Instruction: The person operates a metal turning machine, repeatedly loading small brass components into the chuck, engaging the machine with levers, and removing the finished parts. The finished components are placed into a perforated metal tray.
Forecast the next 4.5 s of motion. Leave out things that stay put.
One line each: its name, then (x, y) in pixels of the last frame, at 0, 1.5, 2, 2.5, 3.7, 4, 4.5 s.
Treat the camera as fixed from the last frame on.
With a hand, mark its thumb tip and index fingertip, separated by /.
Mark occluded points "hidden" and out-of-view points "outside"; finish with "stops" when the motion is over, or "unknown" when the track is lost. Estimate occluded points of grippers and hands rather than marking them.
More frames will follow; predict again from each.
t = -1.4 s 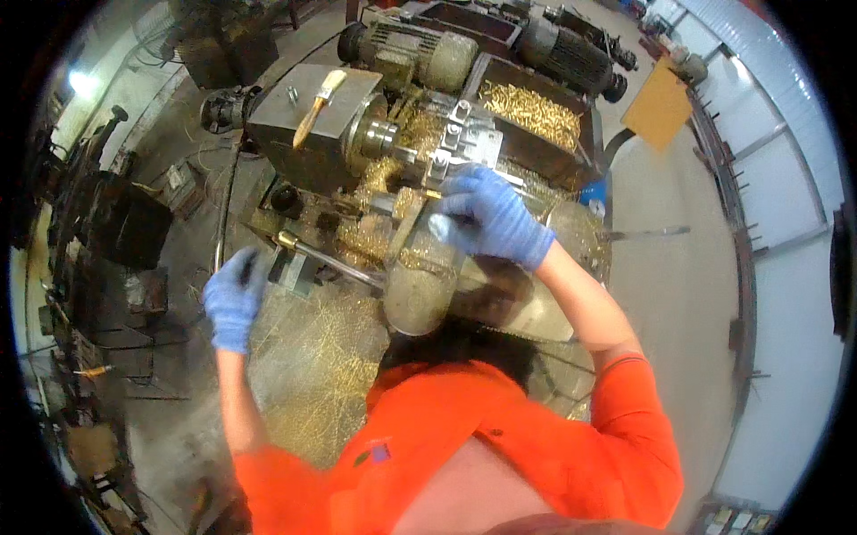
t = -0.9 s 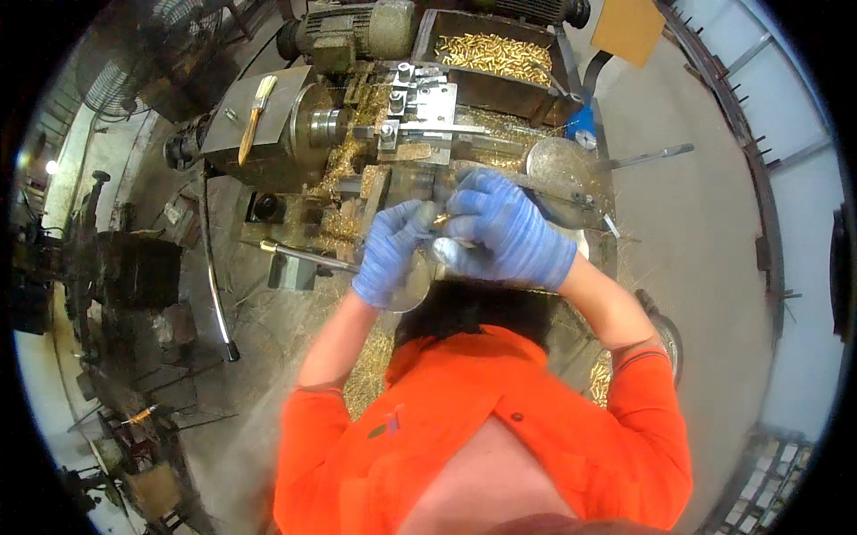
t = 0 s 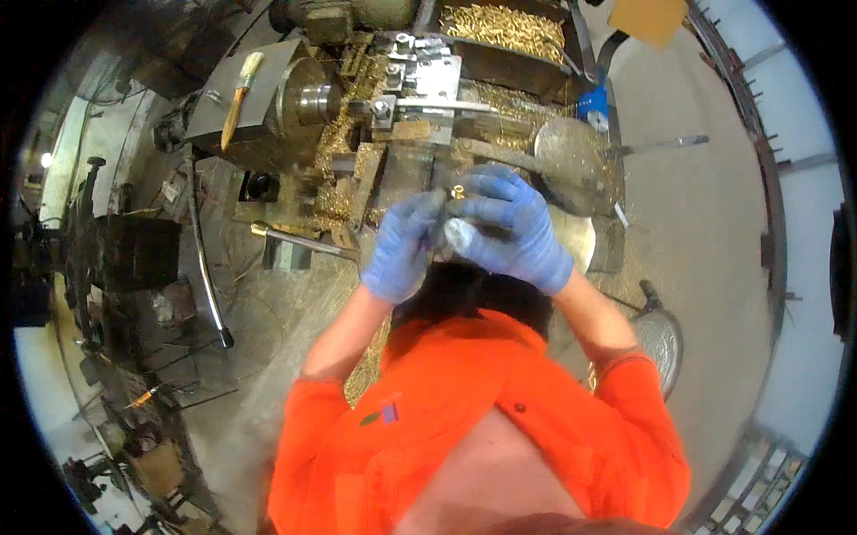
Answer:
wooden-handled paintbrush: (238, 98) hidden hidden (272, 53) (225, 102) stops
small brass component: hidden hidden hidden hidden hidden (539, 224) (500, 217)
left hand: (441, 204)/(451, 204) (355, 72)/(351, 67) (355, 71)/(353, 69) (254, 81)/(243, 55) (255, 157)/(251, 140) (529, 218)/(529, 223) (497, 206)/(496, 214)
right hand: (457, 233)/(460, 207) (528, 214)/(538, 201) (561, 228)/(568, 221) (599, 253)/(605, 252) (636, 316)/(640, 308) (533, 276)/(545, 237) (495, 259)/(494, 234)

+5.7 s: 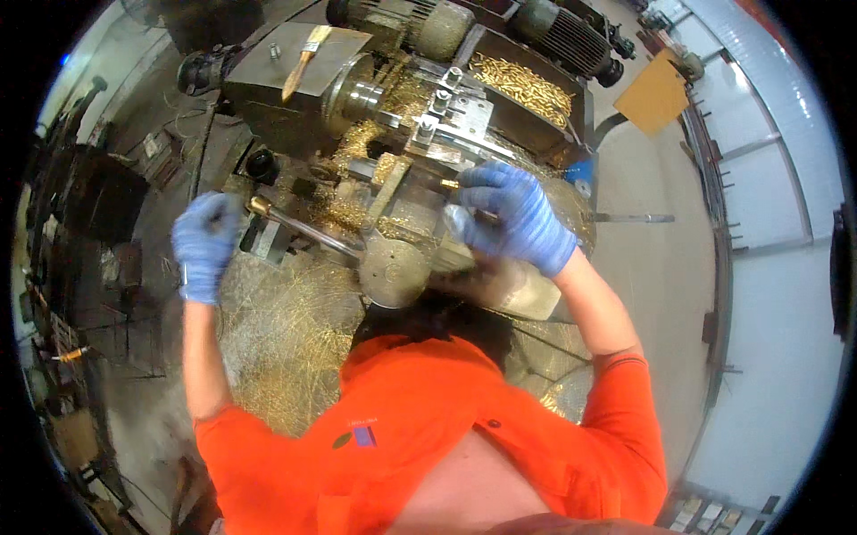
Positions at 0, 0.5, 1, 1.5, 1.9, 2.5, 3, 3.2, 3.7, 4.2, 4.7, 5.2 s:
small brass component: (450, 183) hidden hidden hidden (391, 105) stops
long curved steel lever: (204, 154) (194, 198) (190, 195) (162, 163) (152, 199) stops
brass-tipped steel lever: (305, 229) (305, 229) (305, 229) (305, 229) (305, 229) (307, 235) (299, 228) (291, 224) (289, 224) (287, 223) (296, 230) (286, 290)
straight dark-handled steel lever: (632, 218) (632, 218) (632, 218) (632, 218) (632, 218) (632, 220) (623, 298) (615, 315) (609, 323) (606, 326) (626, 266) (616, 286)
steel tool slide: (455, 115) (455, 115) (455, 115) (455, 115) (455, 115) (457, 115) (434, 113) (429, 111) (428, 109) (428, 108) (436, 113) (413, 139)
left hand: (233, 203)/(228, 198) (206, 283)/(204, 282) (181, 272)/(174, 268) (152, 209)/(144, 198) (248, 242)/(246, 235) (275, 189)/(267, 186) (253, 170)/(253, 175) (251, 169)/(250, 177) (251, 163)/(246, 171) (247, 166)/(244, 173) (251, 184)/(246, 190) (226, 272)/(229, 282)
right hand: (455, 213)/(467, 206) (389, 132)/(403, 120) (381, 132)/(400, 124) (382, 128)/(397, 120) (556, 223)/(564, 213) (606, 233)/(614, 217) (605, 284)/(613, 280) (622, 338)/(628, 340) (613, 353)/(618, 356) (608, 348)/(614, 355) (626, 267)/(633, 263) (635, 303)/(640, 300)

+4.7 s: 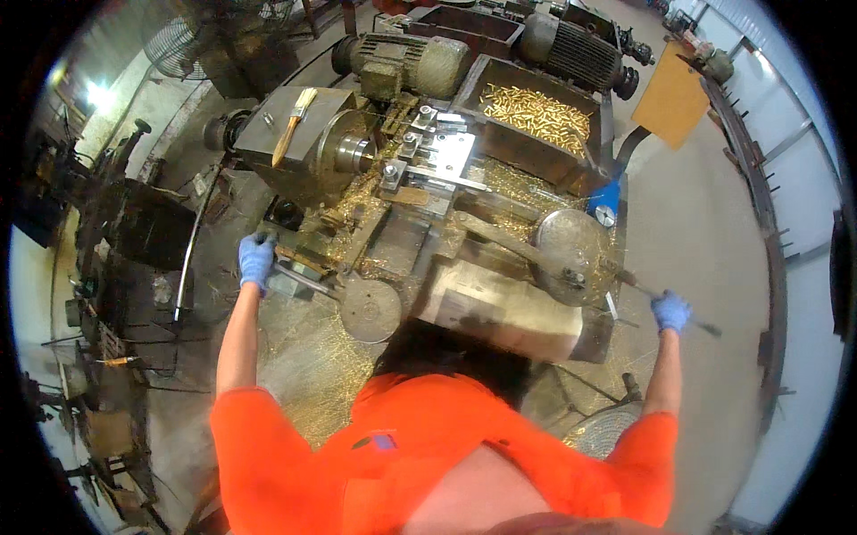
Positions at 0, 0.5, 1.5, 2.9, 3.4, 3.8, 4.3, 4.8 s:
brass-tipped steel lever: (297, 277) (290, 329) (286, 326) stops
straight dark-handled steel lever: (660, 298) (653, 321) (647, 340) (652, 342) (650, 346) (650, 352) (649, 356) (646, 360)
steel tool slide: (437, 156) (418, 184) (415, 178) (427, 162) stops
left hand: (274, 233)/(272, 237) (252, 307)/(255, 316) (250, 306)/(253, 314) (282, 284)/(276, 284) stops
right hand: (661, 300)/(669, 294) (673, 338)/(679, 334) (672, 369)/(677, 372) (666, 378)/(672, 381) (661, 384)/(668, 389) (660, 391)/(665, 396) (655, 397)/(663, 402) (652, 401)/(658, 407)

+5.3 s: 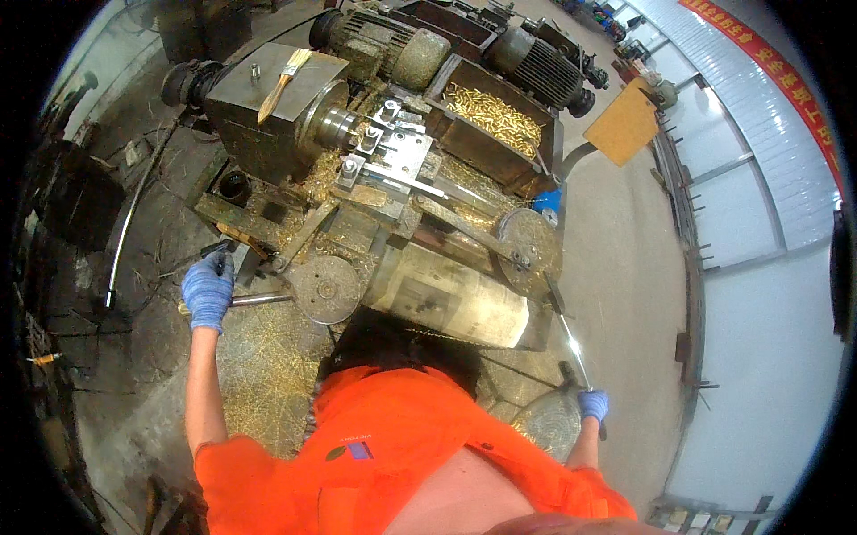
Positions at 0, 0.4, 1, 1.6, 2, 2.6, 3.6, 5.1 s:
brass-tipped steel lever: (241, 300) (230, 304) (255, 352) (263, 362) stops
straight dark-handled steel lever: (577, 353) (581, 333) (593, 271) (588, 305) (581, 332) (583, 328) (585, 330) (584, 341)
steel tool slide: (392, 151) (385, 155) (384, 177) (375, 179) (367, 174) (384, 162) stops
left hand: (229, 259)/(222, 258) (198, 283)/(192, 286) (222, 349)/(226, 365) (231, 371)/(238, 386) (251, 290)/(244, 300) (297, 212)/(307, 200) (266, 284)/(260, 276) (478, 369)/(495, 347)
right hand: (583, 391)/(590, 397) (578, 335)/(587, 331) (590, 270)/(596, 264) (592, 302)/(594, 305) (578, 337)/(588, 331) (586, 345)/(592, 344) (595, 358)/(601, 359) (598, 379)/(604, 382)

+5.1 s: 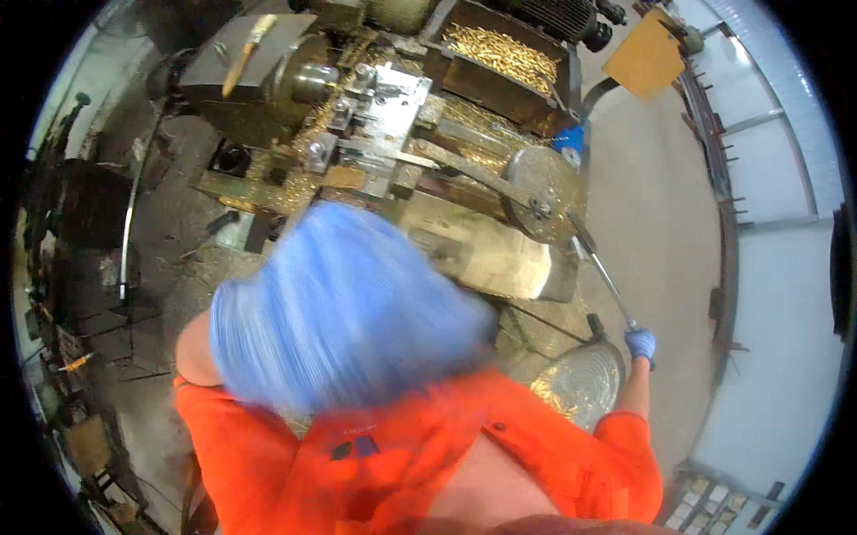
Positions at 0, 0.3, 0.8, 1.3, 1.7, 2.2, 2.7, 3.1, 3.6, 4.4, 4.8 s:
brass-tipped steel lever: (263, 339) (263, 339) (280, 314) (280, 315) (279, 315) (276, 342) (240, 251) (243, 222) (241, 225) (255, 225) (255, 225)
straight dark-handled steel lever: (612, 290) (605, 287) (608, 292) (607, 299) (601, 299) (628, 219) (620, 244) (596, 288) (614, 273) (618, 168) (618, 168)
steel tool slide: (382, 118) (377, 121) (380, 114) (380, 117) (378, 118) (385, 123) (393, 103) (385, 84) (384, 84) (397, 90) (397, 90)
left hand: (448, 351)/(471, 323) (243, 292)/(234, 304) (303, 308)/(288, 311) (302, 307)/(291, 310) (299, 317)/(288, 317) (236, 348)/(246, 360) (196, 209)/(202, 224) (211, 163)/(213, 169) (214, 166)/(218, 175) (219, 185)/(223, 186) (231, 232)/(221, 231)
right hand: (627, 332)/(634, 335) (625, 332)/(632, 336) (622, 338)/(630, 341) (618, 342)/(627, 348) (596, 323)/(609, 323) (622, 217)/(630, 210) (616, 244)/(621, 237) (591, 294)/(599, 302) (594, 252)/(602, 253) (528, 103)/(532, 86) (605, 319)/(609, 321)

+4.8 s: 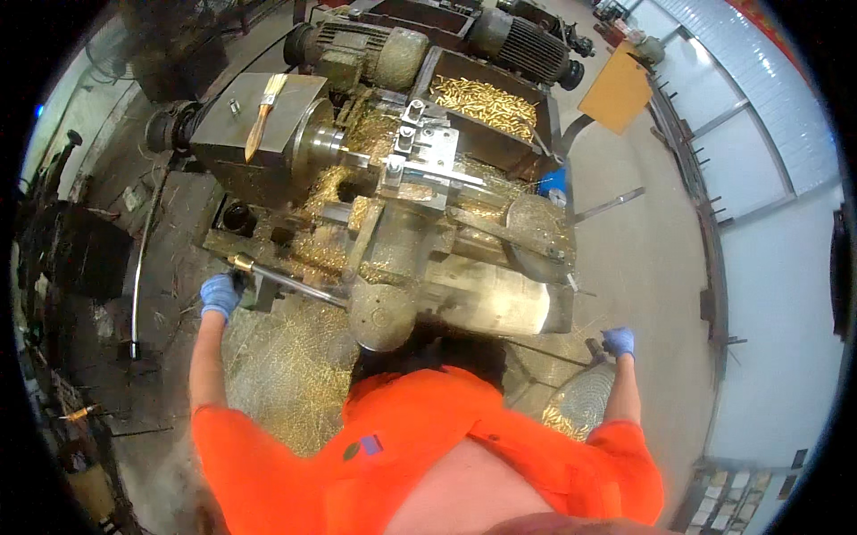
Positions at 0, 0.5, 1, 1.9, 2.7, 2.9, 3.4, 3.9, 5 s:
wooden-handled paintbrush: (264, 115) (264, 115) (264, 115) (264, 115) (264, 115) (264, 115) (264, 115) (264, 127) (363, 106)
long curved steel lever: (142, 254) (142, 254) (142, 253) (144, 250) (152, 253) (183, 237) (176, 271) stops
left hand: (244, 284)/(233, 282) (242, 287)/(236, 285) (143, 304)/(129, 294) (140, 309)/(132, 307) (156, 308)/(147, 309) (194, 315)/(182, 321) (236, 168)/(206, 144) (260, 150)/(249, 132) (374, 111)/(366, 111)
right hand: (605, 337)/(608, 338) (608, 268)/(612, 265) (516, 162)/(523, 158) (394, 135)/(401, 113) (344, 175)/(351, 160) (353, 169)/(369, 158) (467, 189)/(473, 165) (500, 263)/(508, 252) (513, 295)/(520, 284)

